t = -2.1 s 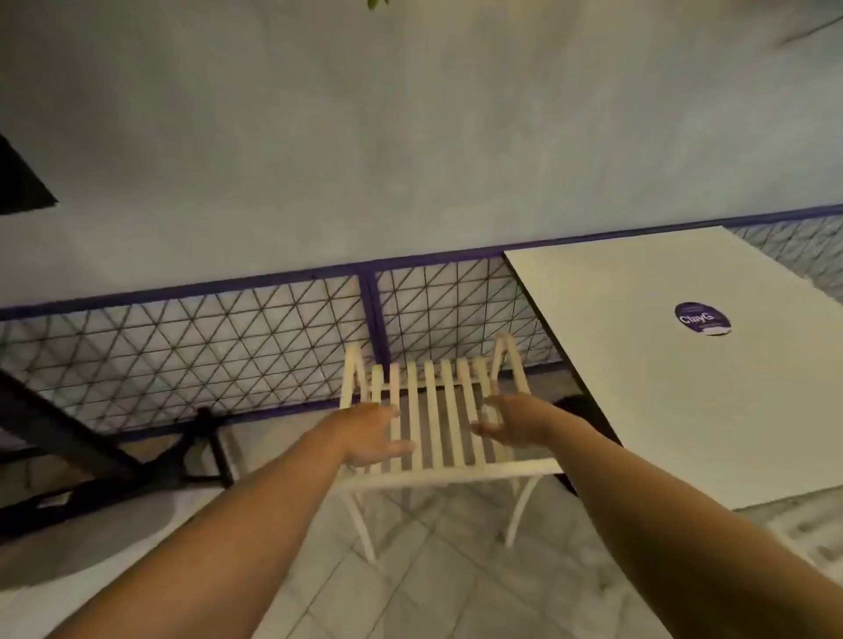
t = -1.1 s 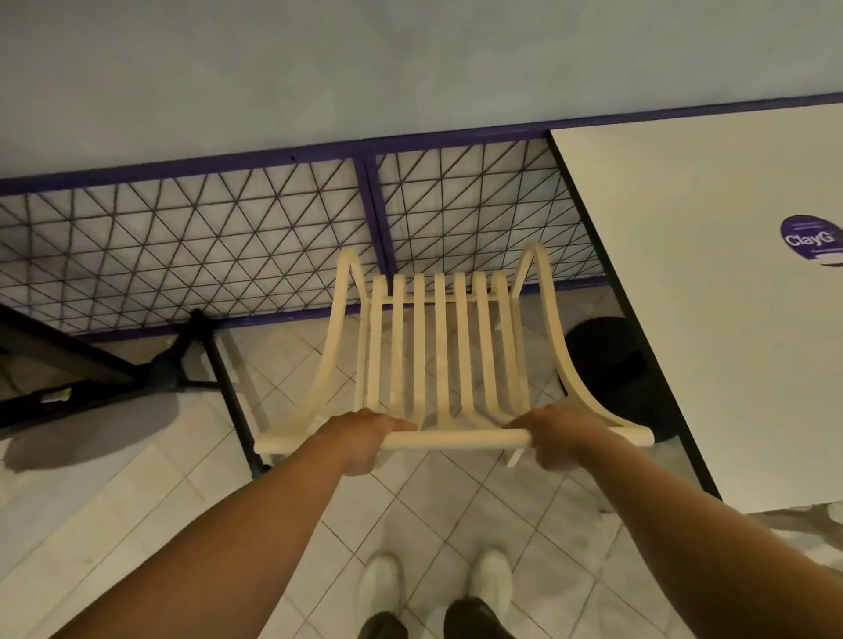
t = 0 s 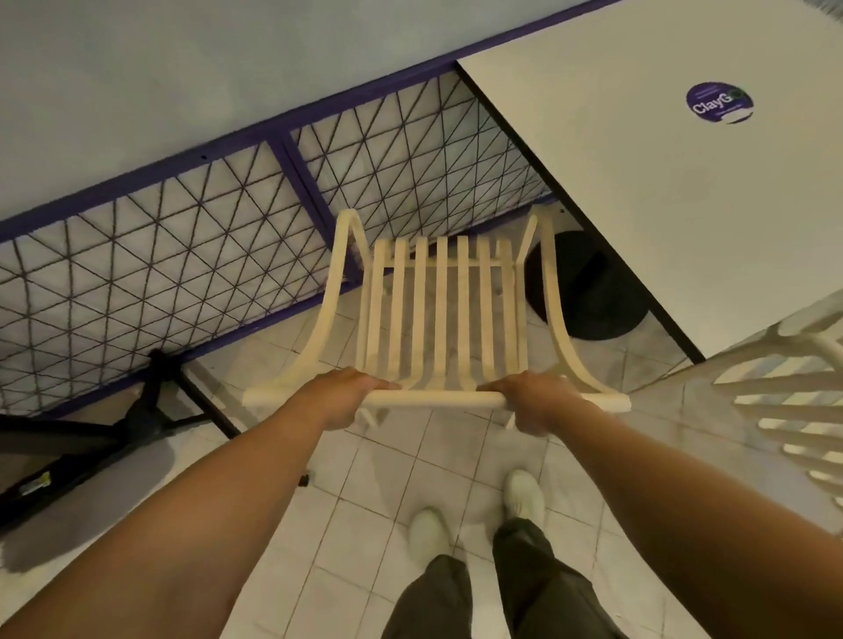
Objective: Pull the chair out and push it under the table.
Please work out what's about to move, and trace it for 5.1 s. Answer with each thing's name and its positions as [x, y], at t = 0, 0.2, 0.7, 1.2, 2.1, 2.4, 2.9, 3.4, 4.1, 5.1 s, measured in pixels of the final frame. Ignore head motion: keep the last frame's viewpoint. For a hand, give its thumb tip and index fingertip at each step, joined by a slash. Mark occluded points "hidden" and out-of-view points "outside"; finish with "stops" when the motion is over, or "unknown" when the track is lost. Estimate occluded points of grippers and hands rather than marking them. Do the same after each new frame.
cream slatted armchair: [440, 329] [445, 331] [460, 335] [446, 332] [431, 324] [423, 320] [415, 315] [421, 316] [400, 289] [398, 272]
left hand: [345, 407]/[402, 380] [346, 402]/[404, 380] [358, 407]/[395, 376] [346, 400]/[402, 379] [316, 368]/[376, 364] [306, 350]/[365, 353] [305, 349]/[358, 347] [301, 343]/[359, 345] [285, 294]/[336, 309] [287, 259]/[333, 276]
right hand: [518, 413]/[476, 384] [516, 424]/[477, 391] [510, 437]/[479, 404] [520, 434]/[483, 388] [475, 438]/[443, 399] [453, 434]/[428, 393] [429, 432]/[416, 390] [447, 439]/[424, 381] [396, 412]/[389, 359] [353, 371]/[367, 331]

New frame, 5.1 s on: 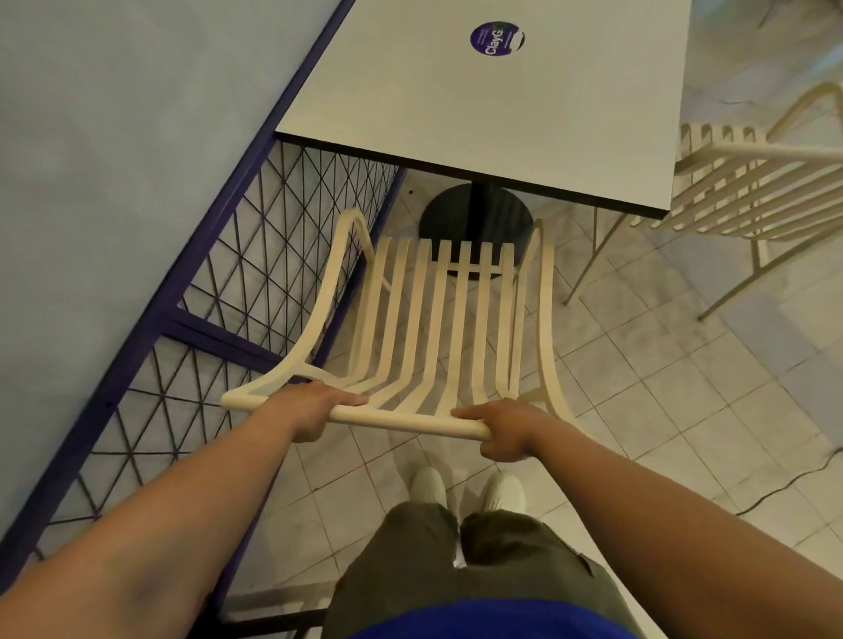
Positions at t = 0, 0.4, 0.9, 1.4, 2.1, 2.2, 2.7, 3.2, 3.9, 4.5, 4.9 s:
cream slatted armchair: [432, 336] [431, 340] [424, 334] [417, 328] [416, 323] [416, 323] [416, 324] [411, 326] [409, 328] [411, 323] [407, 320]
left hand: [320, 415]/[374, 390] [312, 417]/[371, 391] [299, 405]/[358, 384] [276, 380]/[339, 368] [273, 381]/[328, 357] [280, 388]/[329, 357] [274, 372]/[334, 358] [259, 368]/[324, 357] [259, 374]/[323, 362] [261, 370]/[324, 356] [303, 399]/[336, 359]
right hand: [483, 445]/[452, 405] [487, 446]/[451, 403] [472, 441]/[435, 398] [446, 434]/[414, 389] [439, 423]/[410, 380] [430, 425]/[412, 379] [444, 427]/[420, 389] [428, 430]/[409, 395] [430, 436]/[409, 402] [433, 424]/[412, 393] [392, 417]/[412, 382]

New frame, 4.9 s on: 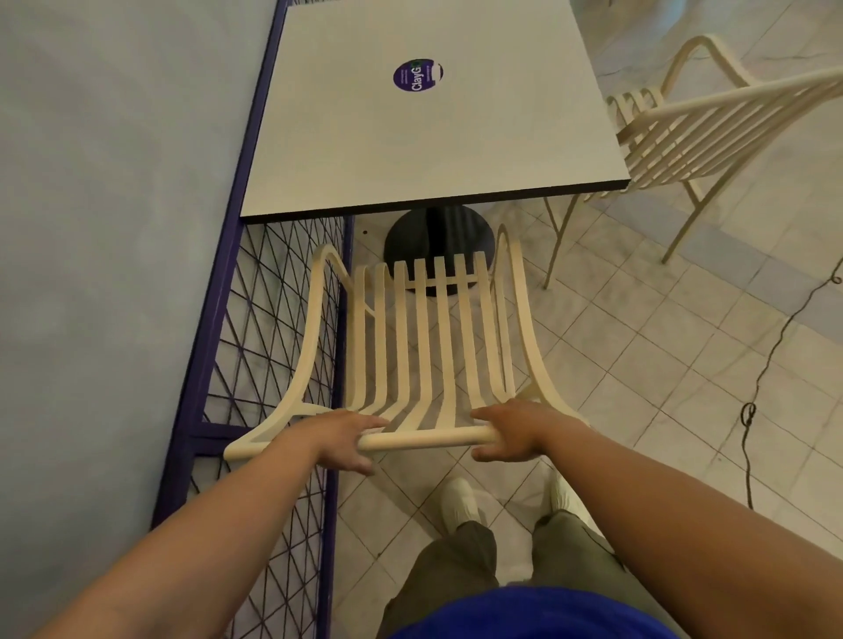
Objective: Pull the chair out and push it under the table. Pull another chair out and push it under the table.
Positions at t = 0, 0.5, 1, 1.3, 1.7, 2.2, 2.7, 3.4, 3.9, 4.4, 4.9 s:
cream slatted armchair: [421, 353] [689, 107] stops
cream slatted armchair: [692, 138] [692, 138] [692, 138] [692, 138] [692, 138] [692, 138] [692, 138] [677, 112] [675, 105] [692, 92] [690, 96]
left hand: [377, 467]/[389, 416] [490, 426]/[478, 391] [668, 406]/[637, 378] [782, 420]/[738, 395] [820, 345]/[774, 329] [800, 200]/[757, 199] [801, 113]/[756, 121] [689, 125]/[707, 113] [709, 119]/[724, 101] [785, 101]/[774, 77] [819, 90]/[786, 73]
right hand: [473, 452]/[472, 411] [538, 409]/[538, 389] [707, 411]/[694, 396] [802, 427]/[785, 413] outside/[828, 347] [819, 206]/[800, 208] [820, 106]/[790, 112] [825, 97]/[770, 97] [830, 78]/[776, 83] outside/[797, 46] [835, 16]/[793, 34]

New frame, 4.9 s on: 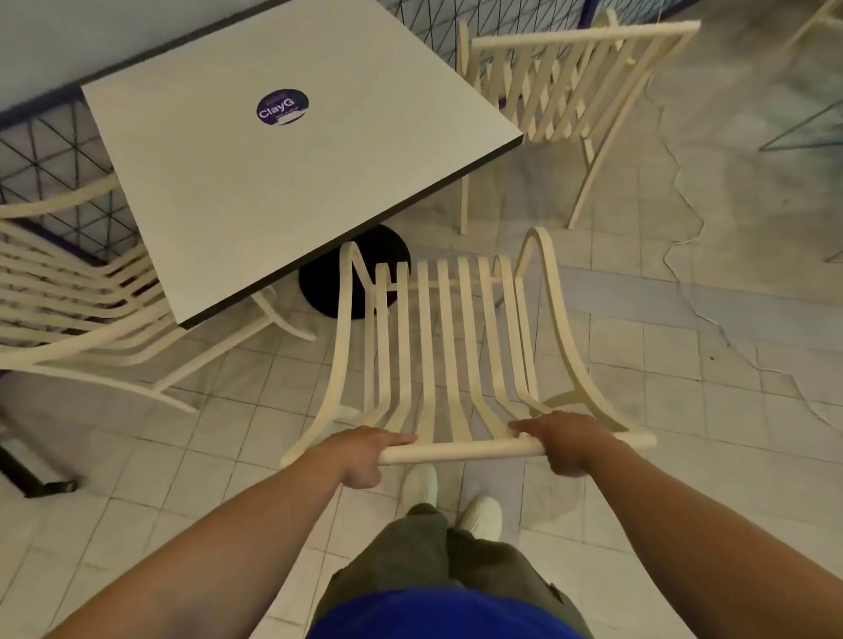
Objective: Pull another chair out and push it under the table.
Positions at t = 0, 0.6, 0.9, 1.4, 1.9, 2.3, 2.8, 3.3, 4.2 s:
cream slatted armchair: [448, 362] [445, 364] [452, 363] [458, 365] [456, 359] [457, 357] [458, 343] [448, 326] [445, 335]
left hand: [373, 469]/[417, 429] [368, 469]/[421, 429] [377, 475]/[428, 432] [431, 495]/[467, 439] [459, 486]/[481, 425] [448, 487]/[475, 425] [437, 469]/[468, 408] [423, 445]/[455, 392] [416, 465]/[449, 406]
right hand: [550, 457]/[508, 419] [565, 456]/[516, 415] [572, 453]/[519, 428] [606, 414]/[551, 404] [614, 379]/[559, 362] [605, 384]/[562, 373] [599, 371]/[557, 365] [583, 350]/[546, 350] [574, 360]/[538, 358]

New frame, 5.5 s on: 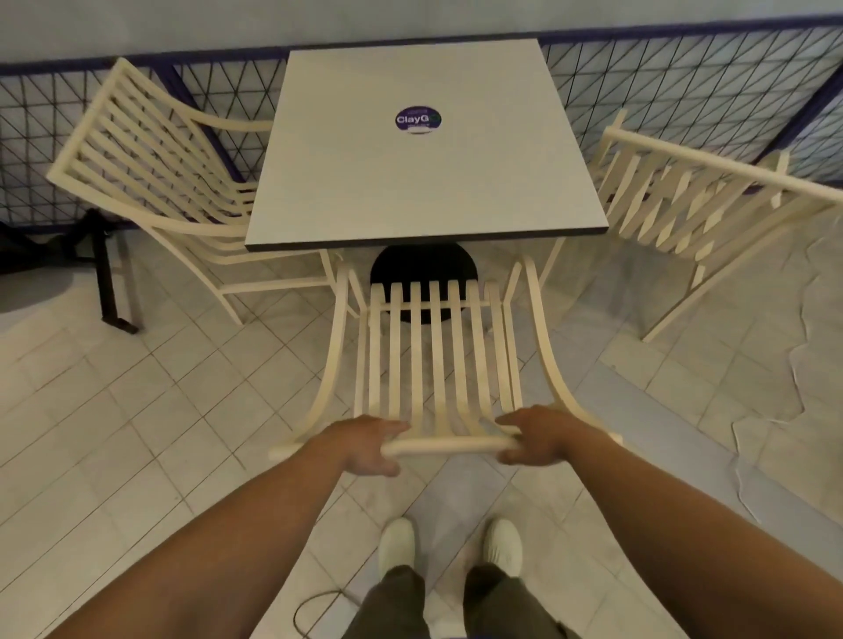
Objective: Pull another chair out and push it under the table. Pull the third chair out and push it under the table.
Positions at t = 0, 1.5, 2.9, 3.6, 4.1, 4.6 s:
cream slatted armchair: [435, 366] [617, 233] stops
cream slatted armchair: [685, 208] [685, 208] [685, 208] [698, 180] [669, 197] [664, 203]
left hand: [400, 469]/[408, 419] [697, 496]/[702, 453] [765, 267]/[749, 260] [727, 153]/[721, 143] [666, 164]/[679, 166] [645, 166]/[676, 168]
right hand: [495, 456]/[497, 413] [750, 526]/[758, 494] [824, 270]/[805, 266] [784, 171]/[772, 167] [755, 188]/[738, 181] [757, 194]/[729, 182]

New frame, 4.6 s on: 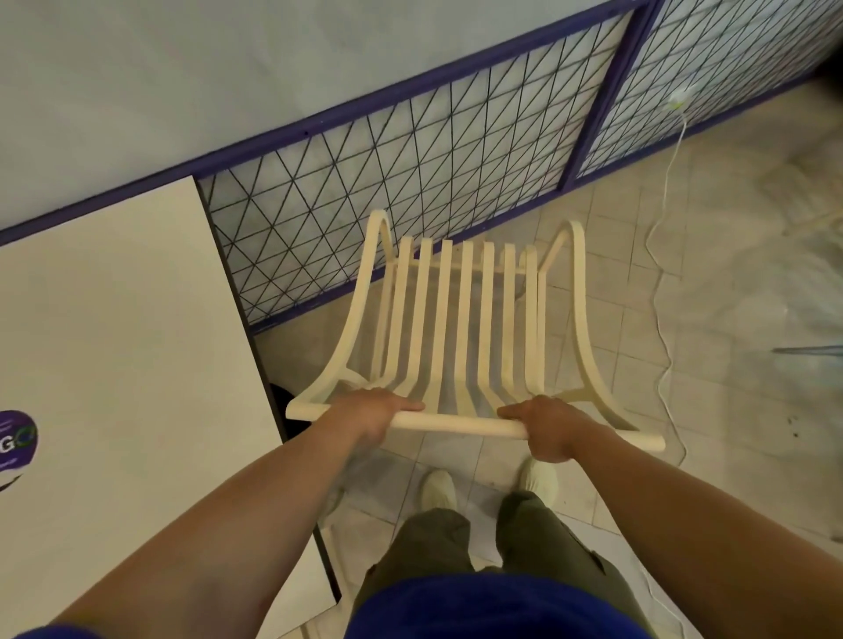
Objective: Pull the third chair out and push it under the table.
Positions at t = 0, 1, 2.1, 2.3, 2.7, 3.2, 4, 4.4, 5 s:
cream slatted armchair: [461, 340] [462, 353] [449, 357] [453, 360] [440, 348] [435, 351] [436, 357] [437, 348] [429, 336]
left hand: [375, 428]/[424, 400] [502, 489]/[519, 433] [522, 493]/[521, 426] [521, 496]/[518, 425] [536, 471]/[522, 403] [583, 425]/[546, 371] [593, 401]/[548, 354] [592, 375]/[549, 338] [583, 296]/[539, 273]
right hand: [533, 441]/[498, 406] [630, 402]/[577, 392] [631, 377]/[580, 366] [633, 380]/[573, 374] [620, 334]/[564, 342] [609, 270]/[562, 296] [596, 252]/[555, 274] [586, 231]/[559, 252] [532, 165]/[508, 202]

